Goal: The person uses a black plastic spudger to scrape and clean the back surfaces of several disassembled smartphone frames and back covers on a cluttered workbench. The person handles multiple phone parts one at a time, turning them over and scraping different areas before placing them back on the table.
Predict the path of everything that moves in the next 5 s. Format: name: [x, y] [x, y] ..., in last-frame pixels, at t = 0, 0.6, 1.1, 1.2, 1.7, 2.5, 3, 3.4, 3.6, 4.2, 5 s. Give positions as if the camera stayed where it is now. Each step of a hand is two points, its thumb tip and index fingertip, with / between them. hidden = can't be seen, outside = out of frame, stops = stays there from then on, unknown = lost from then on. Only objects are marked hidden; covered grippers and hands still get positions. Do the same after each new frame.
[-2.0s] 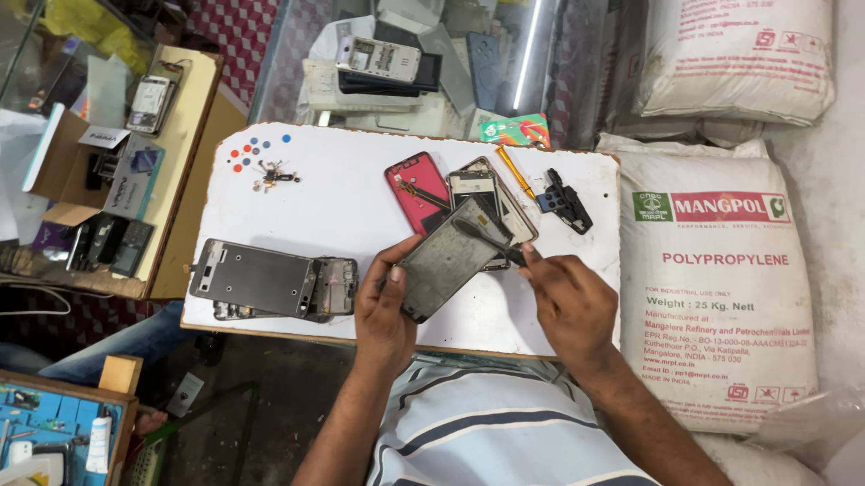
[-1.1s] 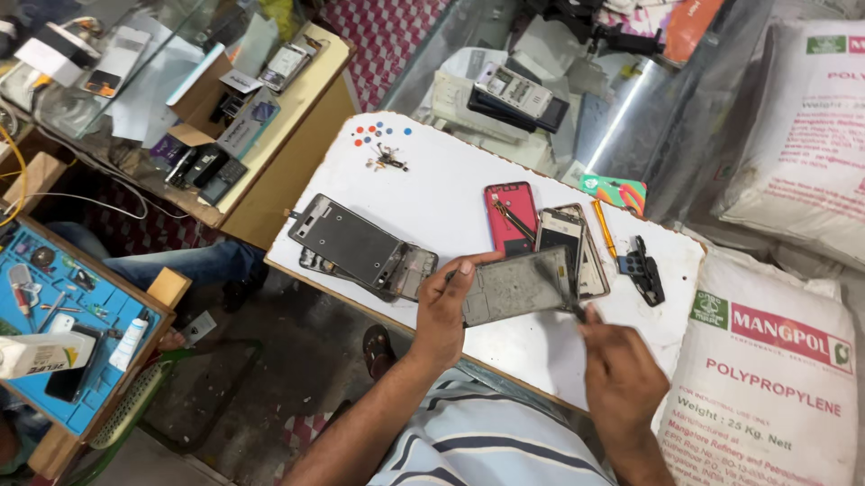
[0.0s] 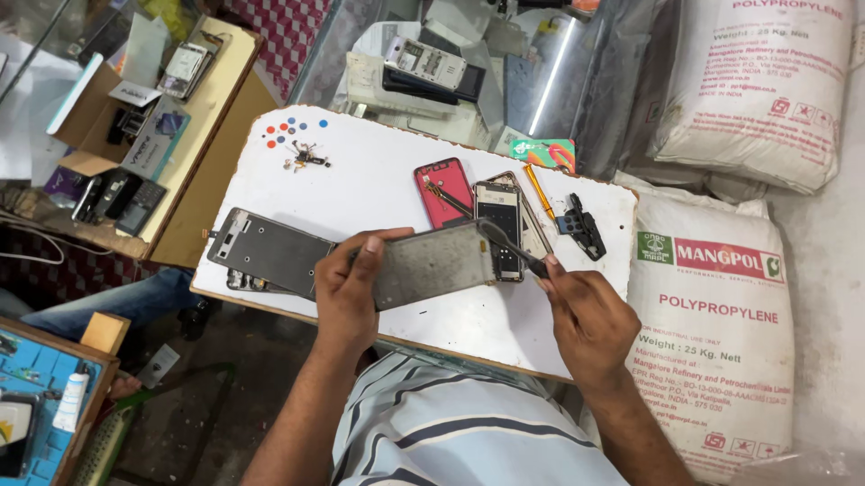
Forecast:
black plastic brush-like cleaning tool: [528, 259] [544, 280] [547, 273] [554, 276] [545, 285] [551, 273] [523, 264] [519, 276] [551, 253] [508, 250] [528, 238]
grey phone display panel: [427, 265] [424, 266] [426, 269] [428, 267] [433, 269] [445, 284] [462, 259] [478, 255] [473, 250] [453, 247] [463, 250]
left hand: [377, 239]/[405, 237] [376, 237]/[405, 238] [373, 238]/[404, 241] [376, 231]/[410, 236] [376, 236]/[413, 240] [397, 247]/[431, 254] [403, 256]/[432, 239] [429, 274]/[440, 254] [432, 285]/[434, 265] [448, 293]/[446, 241] [473, 295]/[469, 260]
right hand: [541, 286]/[549, 261] [566, 290]/[572, 278] [574, 286]/[565, 261] [579, 279]/[569, 266] [597, 285]/[574, 274] [593, 286]/[577, 270] [549, 287]/[544, 262] [531, 294]/[527, 278] [552, 281]/[545, 270] [523, 277]/[526, 246] [530, 274]/[530, 273]

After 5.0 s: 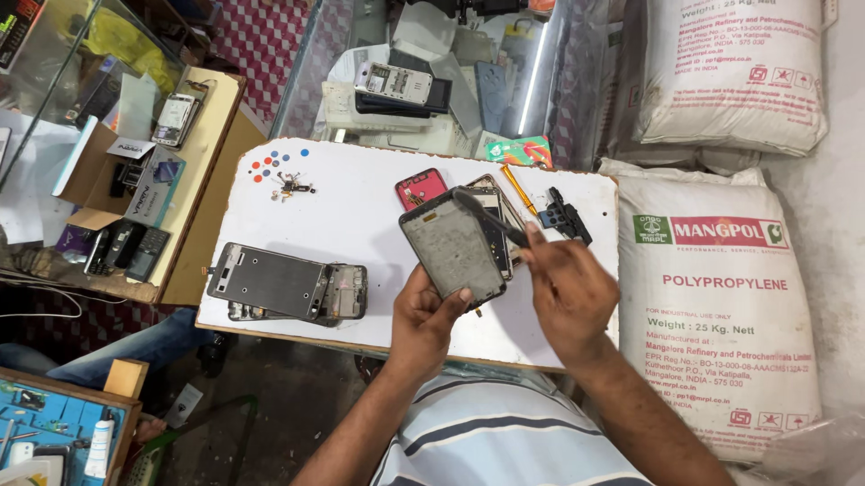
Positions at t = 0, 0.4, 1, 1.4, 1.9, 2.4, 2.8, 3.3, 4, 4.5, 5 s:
black plastic brush-like cleaning tool: [508, 231] [484, 284] [497, 266] [483, 290] [516, 294] [512, 271] [495, 294] [492, 259] [536, 251] [517, 255] [503, 263]
grey phone display panel: [453, 251] [433, 230] [393, 202] [396, 201] [404, 211] [403, 222] [418, 229] [459, 251] [496, 272] [487, 276] [467, 278]
left hand: [468, 293]/[459, 260] [445, 277]/[437, 240] [401, 244]/[402, 212] [408, 244]/[402, 205] [407, 243]/[407, 208] [418, 254]/[403, 207] [431, 263]/[421, 218] [453, 280]/[451, 240] [470, 303]/[468, 258] [463, 296]/[461, 268] [444, 288]/[441, 256]
right hand: [516, 266]/[514, 265] [508, 284]/[506, 273] [507, 292]/[506, 287] [508, 296]/[509, 291] [520, 305]/[524, 290] [518, 292]/[524, 276] [514, 297]/[516, 293] [518, 273]/[522, 261] [536, 261]/[547, 243] [530, 270]/[537, 248] [518, 278]/[523, 255]

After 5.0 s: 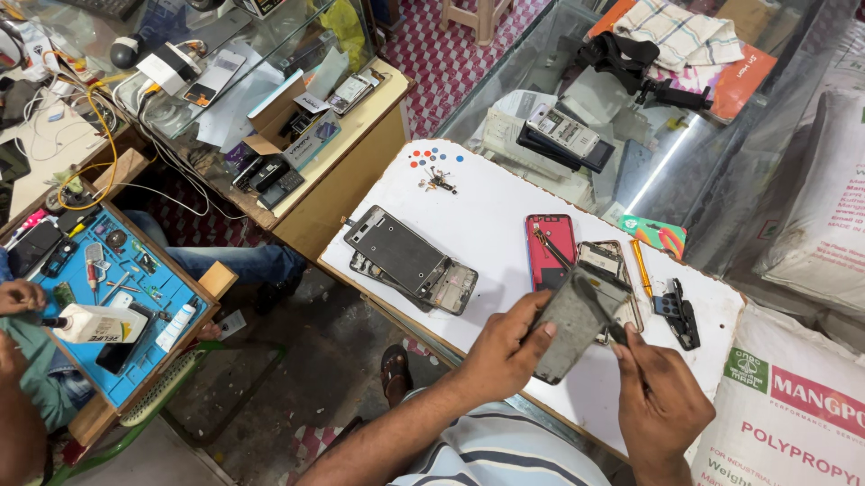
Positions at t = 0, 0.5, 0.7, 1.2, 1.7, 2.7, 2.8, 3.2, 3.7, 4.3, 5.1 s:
black plastic brush-like cleaning tool: [611, 325] [633, 324] [626, 331] [673, 325] [656, 349] [603, 344] [602, 344] [596, 345] [614, 343] [646, 333] [638, 330]
grey phone display panel: [572, 324] [564, 320] [579, 336] [515, 267] [478, 199] [464, 219] [470, 224] [471, 232] stops
gold phone frame with dotted black panel: [600, 262] [600, 262] [600, 262] [600, 262] [600, 262] [600, 262] [600, 262] [600, 262] [600, 262] [594, 297] [592, 288]
left hand: [553, 323]/[559, 294] [545, 318]/[553, 290] [555, 339]/[562, 311] [496, 275]/[496, 255] [451, 180]/[442, 165] [443, 194]/[432, 174] [447, 202]/[433, 185] [450, 211]/[432, 196] [458, 217]/[441, 195] [574, 348]/[569, 300] [572, 333]/[554, 317]
right hand: [620, 345]/[635, 326] [637, 341]/[655, 327] [629, 343]/[646, 329] [675, 343]/[692, 337] [652, 362]/[667, 346] [609, 363]/[615, 342] [609, 363]/[615, 343] [603, 365]/[609, 346] [623, 364]/[631, 345] [644, 357]/[654, 343] [635, 355]/[645, 340]

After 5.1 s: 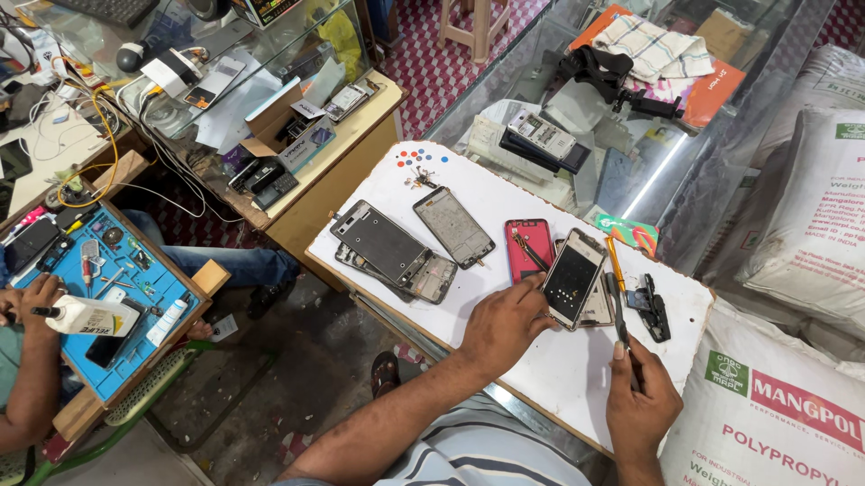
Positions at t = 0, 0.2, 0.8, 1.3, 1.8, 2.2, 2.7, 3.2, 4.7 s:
black plastic brush-like cleaning tool: [620, 325] [632, 335] [637, 328] [576, 340] [589, 336] [567, 329] [591, 324] [622, 314] [611, 340]
gold phone frame with dotted black panel: [573, 278] [576, 275] [600, 323] [555, 332] [546, 331] [545, 314] [550, 320] [548, 323] [477, 247]
left hand: [556, 326]/[539, 310] [557, 333]/[539, 320] [565, 364]/[560, 339] [555, 346]/[564, 307] [524, 299]/[571, 330] [514, 285]/[567, 294] [536, 285]/[576, 270] [525, 287]/[569, 270] [462, 200]/[468, 196]
right hand: [618, 349]/[628, 336] [616, 352]/[632, 339] [607, 345]/[609, 329] [576, 355]/[572, 334] [582, 358]/[596, 326] [576, 361]/[579, 330] [592, 355]/[592, 330] [618, 347]/[623, 328] [588, 348]/[614, 326]

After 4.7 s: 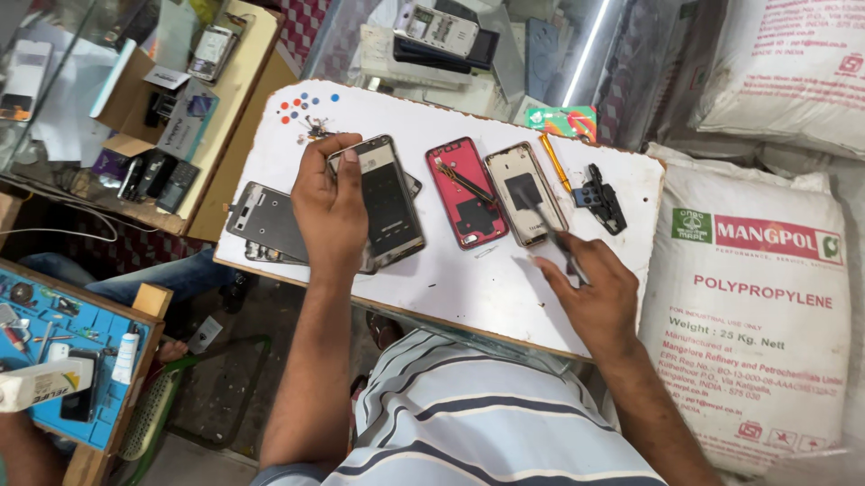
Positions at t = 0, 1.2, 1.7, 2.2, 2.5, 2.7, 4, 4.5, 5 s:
black plastic brush-like cleaning tool: [561, 246] [529, 245] [531, 247] [546, 280] [495, 325] [521, 300] [499, 273] [493, 264] [492, 268]
gold back cover with black square patch: [524, 193] [522, 198] [524, 200] [521, 200] [486, 240] [473, 247] [475, 262] [466, 259] [469, 266]
left hand: [346, 151]/[354, 143] [368, 168]/[343, 155] [370, 169]/[341, 157] [481, 208]/[449, 172] [449, 229]/[484, 173] [433, 233]/[472, 170] [428, 233]/[487, 190] [428, 226]/[474, 200] [428, 226]/[479, 204]
right hand: [540, 261]/[561, 230] [535, 259]/[539, 240] [539, 259]/[542, 242] [547, 268]/[545, 259] [505, 312]/[496, 301] [511, 308]/[515, 278] [514, 300]/[509, 277] [509, 292]/[503, 268] [510, 294]/[504, 273]

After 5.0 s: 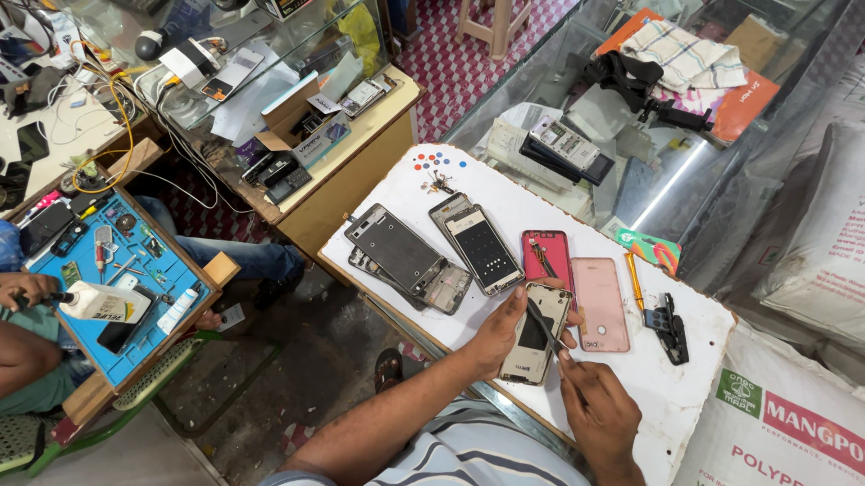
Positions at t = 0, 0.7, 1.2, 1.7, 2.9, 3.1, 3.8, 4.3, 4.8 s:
black plastic brush-like cleaning tool: [554, 344] [563, 337] [565, 341] [568, 341] [567, 323] [599, 308] [589, 328] [578, 329] [567, 338]
gold back cover with black square patch: [535, 333] [540, 341] [541, 342] [542, 347] [562, 302] [563, 298] [577, 316] [580, 317] [584, 319]
left hand: [517, 285]/[563, 284] [533, 303]/[569, 294] [531, 301]/[570, 294] [527, 298]/[572, 300] [521, 254]/[575, 249] [522, 256]/[574, 247] [518, 275]/[558, 270] [514, 280]/[552, 271] [524, 295]/[554, 287]
right hand: [562, 375]/[565, 352] [573, 366]/[578, 344] [572, 366]/[579, 342] [578, 364]/[585, 344] [595, 345]/[597, 338] [607, 335]/[611, 332] [598, 350]/[600, 332] [587, 358]/[592, 352] [581, 371]/[581, 346]

